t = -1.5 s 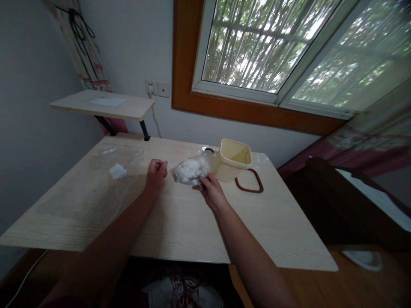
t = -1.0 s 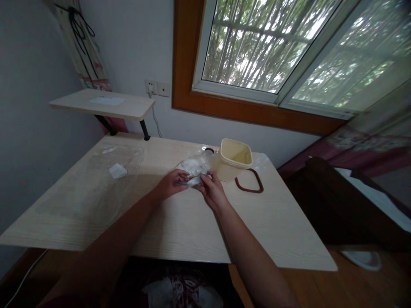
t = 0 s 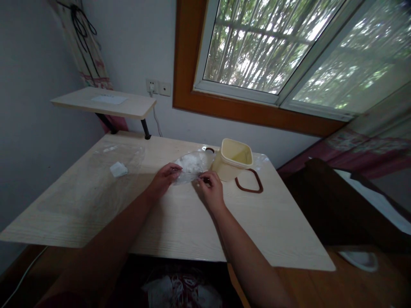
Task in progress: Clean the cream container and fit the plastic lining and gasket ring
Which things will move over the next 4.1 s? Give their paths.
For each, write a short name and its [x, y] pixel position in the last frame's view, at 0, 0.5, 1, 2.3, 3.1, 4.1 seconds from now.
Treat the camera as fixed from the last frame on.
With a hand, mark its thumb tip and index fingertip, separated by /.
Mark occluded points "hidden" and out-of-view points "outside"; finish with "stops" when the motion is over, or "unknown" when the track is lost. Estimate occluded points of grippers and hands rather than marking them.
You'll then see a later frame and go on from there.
clear plastic bag with white wadding: [191, 166] [191, 168] [190, 168] [183, 172] [172, 166] [173, 170]
left hand: [180, 174]/[180, 169] [178, 171]/[177, 169] [182, 177]/[181, 176] [182, 177]/[183, 177] [170, 169]/[174, 168] [171, 172]/[178, 170]
right hand: [200, 179]/[199, 179] [200, 182]/[202, 175] [190, 189]/[193, 183] [211, 174]/[207, 189] [205, 175]/[207, 193] [205, 175]/[206, 193]

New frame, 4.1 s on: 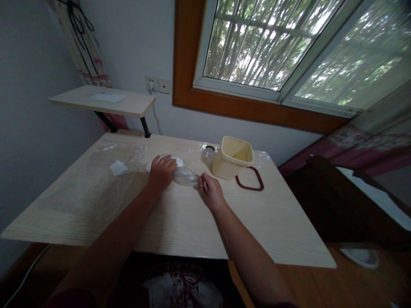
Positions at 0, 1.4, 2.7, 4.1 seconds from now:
clear plastic bag with white wadding: [173, 168] [166, 168] stops
left hand: [171, 171]/[178, 168] [186, 184]/[184, 184] [188, 179]/[185, 177] [193, 183]/[196, 175]
right hand: [205, 173]/[206, 191] [206, 174]/[207, 187] [204, 172]/[202, 173] [202, 174]/[204, 177]

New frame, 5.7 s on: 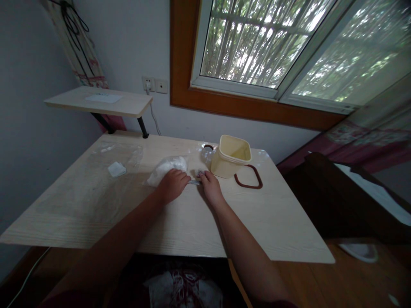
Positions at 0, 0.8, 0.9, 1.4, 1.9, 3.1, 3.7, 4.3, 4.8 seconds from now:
clear plastic bag with white wadding: [168, 169] [186, 170] [187, 170] [188, 168] [188, 168] [192, 169] stops
right hand: [198, 173]/[200, 181] [184, 188]/[185, 198] [186, 186]/[186, 198] [192, 184]/[194, 190] [194, 179]/[194, 188] [194, 180]/[194, 183] [195, 180]/[193, 179] [195, 181]/[194, 179] [193, 184]/[192, 181]

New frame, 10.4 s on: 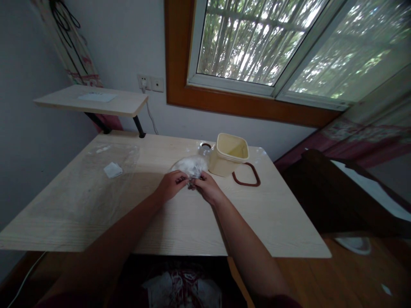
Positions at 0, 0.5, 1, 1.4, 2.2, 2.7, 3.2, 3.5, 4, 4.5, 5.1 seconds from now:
left hand: [189, 181]/[188, 181] [187, 179]/[183, 177] [184, 176]/[182, 177] [181, 173]/[179, 174] [184, 175]/[182, 176] [185, 177]/[184, 172] [183, 178]/[184, 179] [183, 177]/[182, 178] [183, 177]/[182, 178] [185, 182]/[186, 172] [185, 181]/[184, 181]

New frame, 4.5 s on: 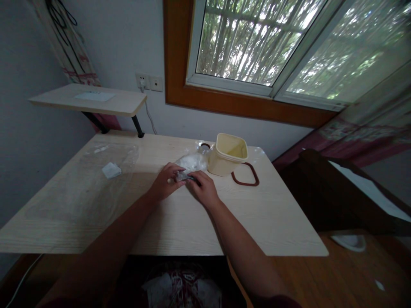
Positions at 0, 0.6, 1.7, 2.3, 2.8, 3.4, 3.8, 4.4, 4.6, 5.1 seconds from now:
clear plastic bag with white wadding: [190, 165] [189, 165] [188, 165] [187, 165] [187, 164] [179, 171] stops
left hand: [184, 182]/[185, 172] [184, 181]/[184, 181] [181, 179]/[180, 182] [183, 181]/[184, 185] [184, 182]/[186, 185] [183, 178]/[187, 166] stops
right hand: [188, 181]/[186, 177] [186, 184]/[184, 181] [189, 183]/[184, 179] [187, 185]/[182, 181] [190, 183]/[183, 180] [193, 184]/[193, 192] [206, 173]/[200, 177] [205, 170]/[199, 167] [199, 173]/[193, 170] [199, 173]/[190, 175]

